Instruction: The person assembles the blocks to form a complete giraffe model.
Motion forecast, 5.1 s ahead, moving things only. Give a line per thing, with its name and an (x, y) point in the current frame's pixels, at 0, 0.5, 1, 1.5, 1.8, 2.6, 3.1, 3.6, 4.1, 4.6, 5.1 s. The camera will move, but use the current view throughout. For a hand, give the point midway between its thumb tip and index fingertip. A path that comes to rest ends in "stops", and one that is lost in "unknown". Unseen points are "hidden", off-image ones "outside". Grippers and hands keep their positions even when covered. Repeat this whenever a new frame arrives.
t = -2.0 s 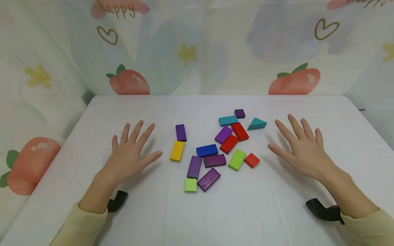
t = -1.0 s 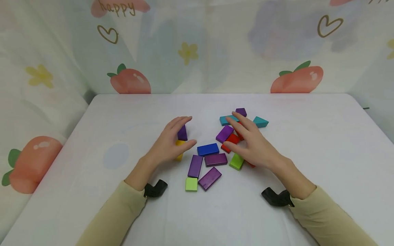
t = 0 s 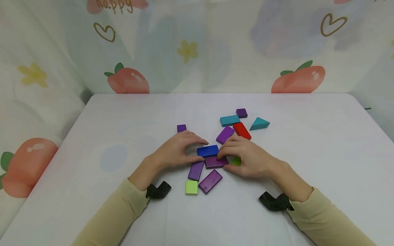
blue rectangular block: (207, 151) (208, 151) (207, 152) (201, 157) (199, 160) stops
plum rectangular block: (216, 162) (219, 155) (217, 140) (207, 137) (202, 143) (200, 150) stops
violet rectangular block: (182, 128) (182, 128) (182, 128) (182, 128) (182, 128) (182, 128) (182, 128) (185, 135) (195, 134) (206, 138) (214, 150)
light purple rectangular block: (196, 170) (196, 170) (196, 170) (195, 175) (195, 178) stops
left hand: (213, 152) (213, 151) (210, 152) (204, 158) (202, 161) stops
right hand: (228, 163) (232, 157) (230, 144) (219, 139) (215, 145) (210, 134) (194, 127) (196, 131) (207, 133) (219, 138) (226, 150)

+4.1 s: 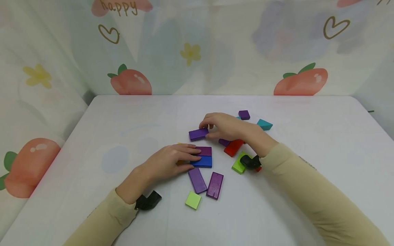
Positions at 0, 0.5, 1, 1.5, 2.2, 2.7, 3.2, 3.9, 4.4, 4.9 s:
violet rectangular block: (198, 135) (209, 139) (218, 151) (224, 155) (223, 160) stops
red rectangular block: (233, 147) (233, 147) (233, 147) (233, 147) (233, 147) (233, 147) (233, 147) (242, 145) (234, 146) (224, 149)
right hand: (210, 134) (222, 140) (229, 152) (236, 155) (234, 161) (234, 162) (238, 152) (248, 144) (240, 147) (231, 149)

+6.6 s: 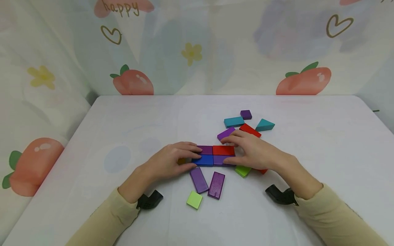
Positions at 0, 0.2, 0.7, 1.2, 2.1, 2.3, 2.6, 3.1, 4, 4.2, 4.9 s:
glossy plum rectangular block: (217, 185) (217, 185) (217, 185) (217, 185) (220, 184) (227, 183) (233, 180) stops
right hand: (230, 153) (230, 153) (233, 155) (244, 162) (227, 187) (233, 185) (239, 183) (241, 180) (240, 168) (235, 163) (234, 167)

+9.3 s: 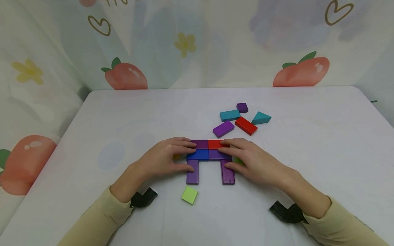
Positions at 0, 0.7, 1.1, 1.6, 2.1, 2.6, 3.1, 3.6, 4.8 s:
red square block: hidden hidden hidden hidden hidden hidden (257, 163) (258, 161) (236, 185)

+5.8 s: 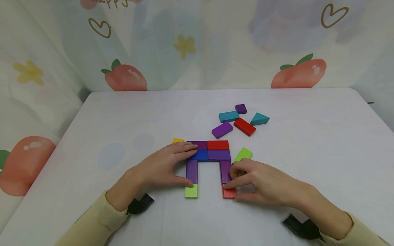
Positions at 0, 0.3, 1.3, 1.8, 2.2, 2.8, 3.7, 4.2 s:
lime green rectangular block: (243, 155) (243, 155) (240, 151) (237, 145) stops
teal triangular block: (259, 119) (259, 119) (259, 119) (259, 119) (259, 119) (270, 114) stops
right hand: (236, 193) (236, 190) (246, 156) (244, 149) (244, 134) (251, 128) stops

